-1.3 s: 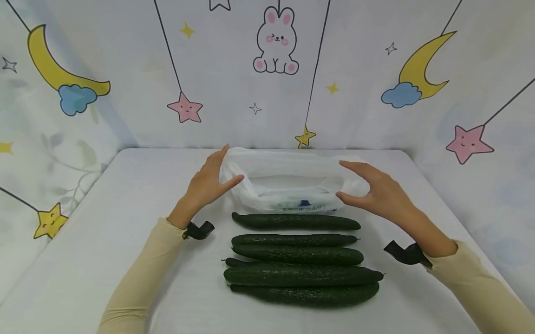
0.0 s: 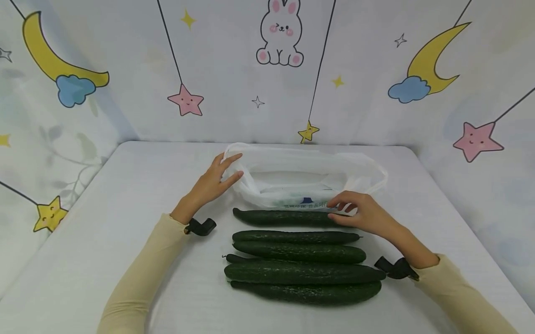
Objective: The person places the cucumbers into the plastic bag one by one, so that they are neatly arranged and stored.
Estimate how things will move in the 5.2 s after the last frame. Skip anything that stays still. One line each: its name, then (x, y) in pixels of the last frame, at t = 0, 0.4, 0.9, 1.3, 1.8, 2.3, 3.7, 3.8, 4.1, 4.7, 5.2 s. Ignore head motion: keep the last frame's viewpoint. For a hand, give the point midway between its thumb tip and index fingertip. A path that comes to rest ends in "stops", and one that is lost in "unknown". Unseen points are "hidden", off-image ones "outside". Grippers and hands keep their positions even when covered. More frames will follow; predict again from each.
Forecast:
slim curved green cucumber: (297, 218) (297, 218) (297, 218) (297, 218) (296, 218) (295, 218) (300, 217) (301, 217) (304, 218) (307, 213) (317, 196)
right hand: (332, 213) (331, 217) (328, 220) (326, 220) (321, 220) (320, 219) (329, 218) (330, 218) (333, 218) (341, 214) (353, 201)

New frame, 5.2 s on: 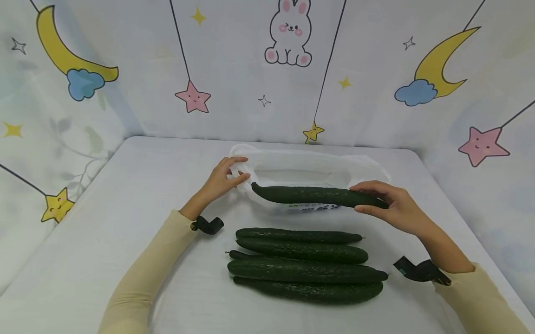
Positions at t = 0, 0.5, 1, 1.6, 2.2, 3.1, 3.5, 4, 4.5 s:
slim curved green cucumber: (323, 196) (327, 185) (326, 179) (322, 179) (311, 173) (306, 173) stops
right hand: (359, 202) (356, 192) (351, 186) (343, 182) (333, 177) (325, 175) stops

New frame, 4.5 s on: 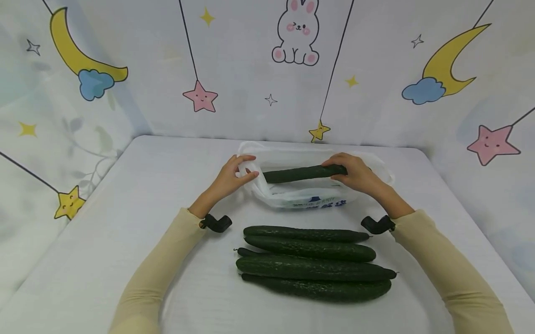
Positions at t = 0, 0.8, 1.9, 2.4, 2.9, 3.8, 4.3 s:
right hand: (330, 172) (329, 171) (328, 175) (327, 177) (325, 176) (317, 181) (312, 190)

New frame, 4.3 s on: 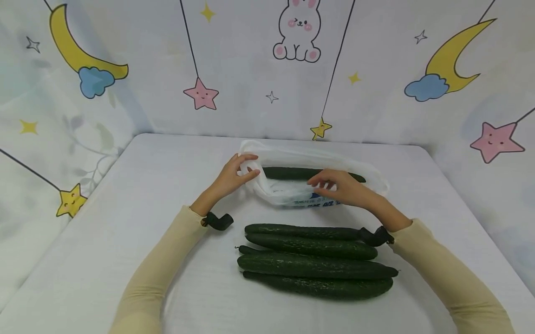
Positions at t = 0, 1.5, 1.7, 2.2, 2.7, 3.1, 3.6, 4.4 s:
long thick green cucumber: (316, 268) (316, 268) (316, 268) (316, 268) (316, 268) (315, 269) (316, 268) (316, 257)
right hand: (314, 188) (312, 239) (311, 243) (308, 262) (307, 271) (305, 271) (306, 271) (309, 257)

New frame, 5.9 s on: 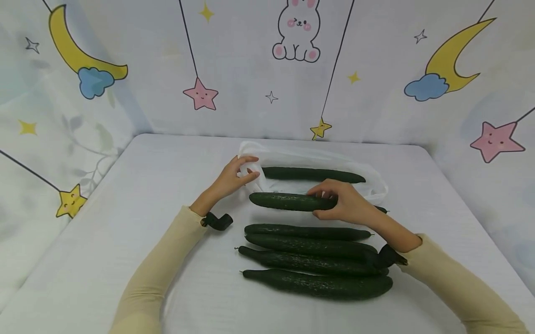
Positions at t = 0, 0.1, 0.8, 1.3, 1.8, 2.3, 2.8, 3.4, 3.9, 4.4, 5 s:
long thick green cucumber: (318, 202) (318, 200) (322, 187) (322, 183) (319, 182) (318, 178) (316, 179) (313, 181) stops
right hand: (314, 205) (314, 203) (317, 188) (315, 185) (311, 182) (310, 179) (306, 181) (306, 183) stops

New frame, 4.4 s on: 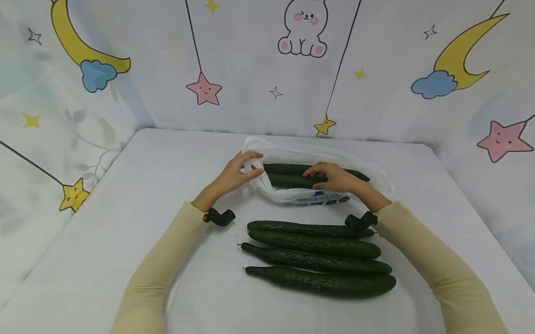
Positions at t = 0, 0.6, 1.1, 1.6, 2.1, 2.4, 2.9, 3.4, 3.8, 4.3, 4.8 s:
right hand: (311, 182) (313, 182) (315, 180) (318, 182) (320, 183) (319, 185) (318, 197) (317, 217) (319, 229) stops

